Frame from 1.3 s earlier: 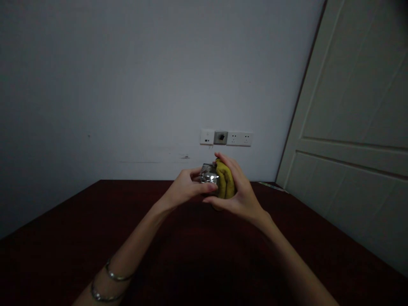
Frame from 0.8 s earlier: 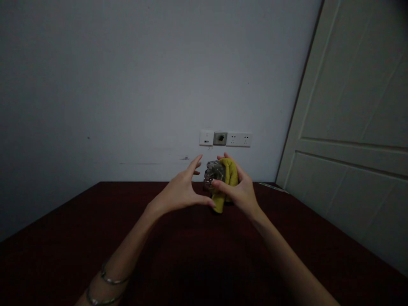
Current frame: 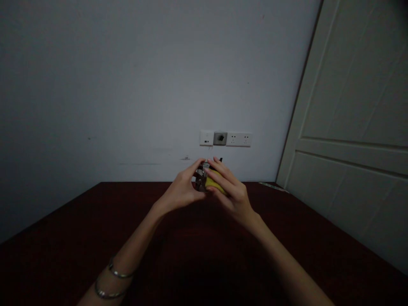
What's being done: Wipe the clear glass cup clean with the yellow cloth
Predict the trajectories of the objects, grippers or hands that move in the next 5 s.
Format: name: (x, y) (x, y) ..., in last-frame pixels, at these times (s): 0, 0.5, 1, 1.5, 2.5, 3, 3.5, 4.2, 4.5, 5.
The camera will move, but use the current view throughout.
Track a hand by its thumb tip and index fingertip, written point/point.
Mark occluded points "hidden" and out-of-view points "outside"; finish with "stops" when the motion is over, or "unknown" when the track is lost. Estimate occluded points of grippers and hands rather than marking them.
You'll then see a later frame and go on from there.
clear glass cup: (204, 177) (205, 178) (207, 179) (208, 180) (208, 183) (207, 181) (207, 182) (208, 178) (207, 178) (212, 176)
yellow cloth: (215, 182) (216, 183) (219, 183) (222, 185) (225, 188) (223, 187) (222, 189) (224, 185) (221, 184) (226, 181)
left hand: (210, 194)/(208, 160) (210, 194)/(212, 160) (210, 194)/(211, 161) (209, 195)/(210, 162) (218, 204)/(213, 170) (219, 199)/(211, 171) (219, 199)/(214, 176) (217, 192)/(217, 180) (216, 186)/(215, 185) (214, 201)/(206, 164)
right hand: (211, 188)/(207, 169) (210, 187)/(207, 170) (212, 182)/(209, 167) (215, 178)/(211, 164) (220, 173)/(215, 162) (216, 175)/(212, 165) (215, 175)/(211, 166) (217, 190)/(216, 160) (202, 202)/(214, 159) (208, 185)/(220, 156)

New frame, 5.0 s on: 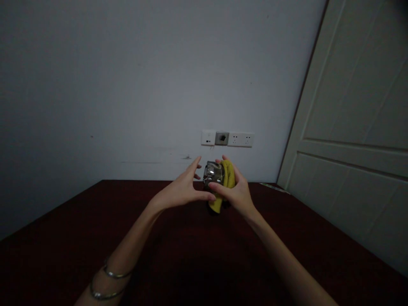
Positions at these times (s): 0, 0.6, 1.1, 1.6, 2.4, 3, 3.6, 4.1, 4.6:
left hand: (215, 199)/(208, 163) (217, 196)/(211, 162) (220, 197)/(215, 163) (220, 195)/(211, 160) (210, 192)/(219, 166) (219, 199)/(215, 165) (221, 198)/(216, 167) (222, 195)/(218, 170) (217, 191)/(211, 165)
right hand: (209, 183)/(221, 156) (221, 176)/(215, 161) (221, 173)/(217, 162) (225, 168)/(220, 158) (218, 173)/(217, 162) (219, 173)/(219, 164) (222, 172)/(220, 164) (220, 174)/(219, 165) (213, 180)/(211, 169)

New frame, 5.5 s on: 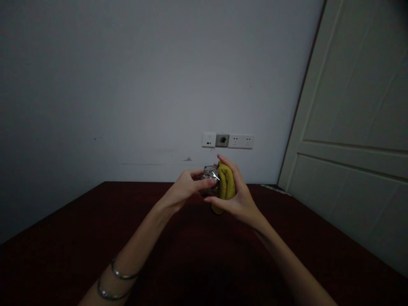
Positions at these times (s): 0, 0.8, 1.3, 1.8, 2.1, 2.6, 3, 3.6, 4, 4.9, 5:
left hand: (217, 182)/(218, 178) (225, 199)/(215, 167) (223, 199)/(218, 168) (220, 194)/(216, 163) (222, 199)/(218, 167) (218, 195)/(216, 168) (220, 194)/(215, 169) (225, 197)/(222, 174) (223, 197)/(221, 176) (217, 201)/(214, 169) (219, 204)/(212, 165)
right hand: (206, 201)/(220, 158) (227, 175)/(223, 157) (220, 181)/(214, 167) (212, 192)/(206, 175) (223, 173)/(218, 162) (218, 180)/(213, 167) (217, 183)/(212, 170) (226, 175)/(220, 165) (227, 171)/(220, 163) (213, 187)/(225, 156) (212, 186)/(223, 157)

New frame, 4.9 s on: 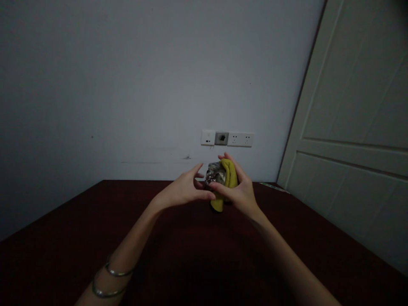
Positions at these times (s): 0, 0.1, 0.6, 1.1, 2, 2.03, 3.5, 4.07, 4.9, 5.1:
clear glass cup: (215, 176) (215, 176) (210, 179) (209, 180) (211, 180) (211, 180) (211, 179) (210, 178) (208, 176) (207, 175)
left hand: (216, 198)/(212, 166) (217, 201)/(211, 162) (219, 198)/(213, 163) (218, 198)/(217, 162) (220, 200)/(214, 165) (221, 201)/(214, 165) (223, 197)/(214, 165) (225, 198)/(216, 167) (221, 188)/(218, 171) (218, 181)/(216, 172)
right hand: (211, 184)/(224, 153) (210, 183)/(222, 154) (218, 180)/(213, 161) (219, 177)/(213, 162) (217, 172)/(211, 163) (217, 172)/(211, 163) (221, 173)/(216, 163) (219, 175)/(214, 165) (218, 188)/(214, 166) (204, 201)/(215, 158)

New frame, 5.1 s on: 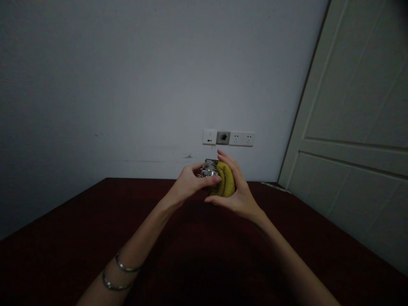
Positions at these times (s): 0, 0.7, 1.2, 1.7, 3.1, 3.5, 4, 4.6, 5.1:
clear glass cup: (210, 173) (216, 174) (210, 175) (213, 176) (217, 178) (215, 174) (214, 171) (211, 175) (215, 177)
left hand: (222, 179)/(219, 170) (220, 199)/(213, 157) (221, 192)/(213, 162) (225, 194)/(216, 162) (229, 196)/(224, 168) (228, 190)/(224, 169) (225, 185)/(219, 166) (225, 195)/(215, 165) (228, 196)/(216, 164)
right hand: (207, 199)/(219, 156) (214, 184)/(225, 151) (222, 175)/(216, 159) (226, 173)/(219, 161) (229, 168)/(220, 160) (229, 179)/(218, 169) (228, 174)/(222, 163) (223, 174)/(215, 164) (230, 168)/(221, 161)

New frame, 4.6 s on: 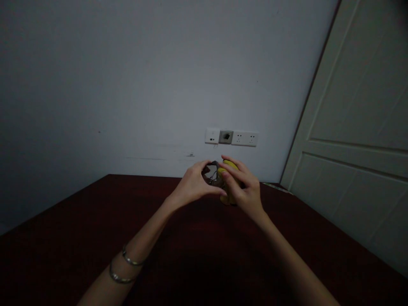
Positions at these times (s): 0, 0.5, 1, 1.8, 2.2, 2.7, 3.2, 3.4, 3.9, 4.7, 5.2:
clear glass cup: (213, 174) (217, 176) (215, 174) (216, 178) (212, 179) (210, 178) (211, 178) (209, 178) (215, 174) (216, 180) (199, 169)
yellow cloth: (228, 178) (232, 185) (228, 179) (229, 183) (224, 173) (225, 176) (224, 177) (222, 176) (227, 173) (226, 184) (206, 179)
left hand: (227, 194)/(216, 164) (229, 196)/(218, 163) (225, 176)/(223, 175) (222, 203)/(219, 165) (224, 199)/(219, 165) (224, 196)/(219, 164) (224, 195)/(221, 172) (223, 194)/(221, 172) (228, 188)/(224, 171) (221, 175)/(225, 179) (194, 163)/(209, 167)
right hand: (225, 174)/(217, 164) (232, 167)/(223, 160) (209, 194)/(219, 157) (225, 174)/(221, 155) (222, 179)/(212, 170) (221, 179)/(211, 173) (217, 183)/(207, 177) (216, 183)/(207, 176) (226, 178)/(217, 168) (222, 171)/(220, 162) (206, 193)/(201, 169)

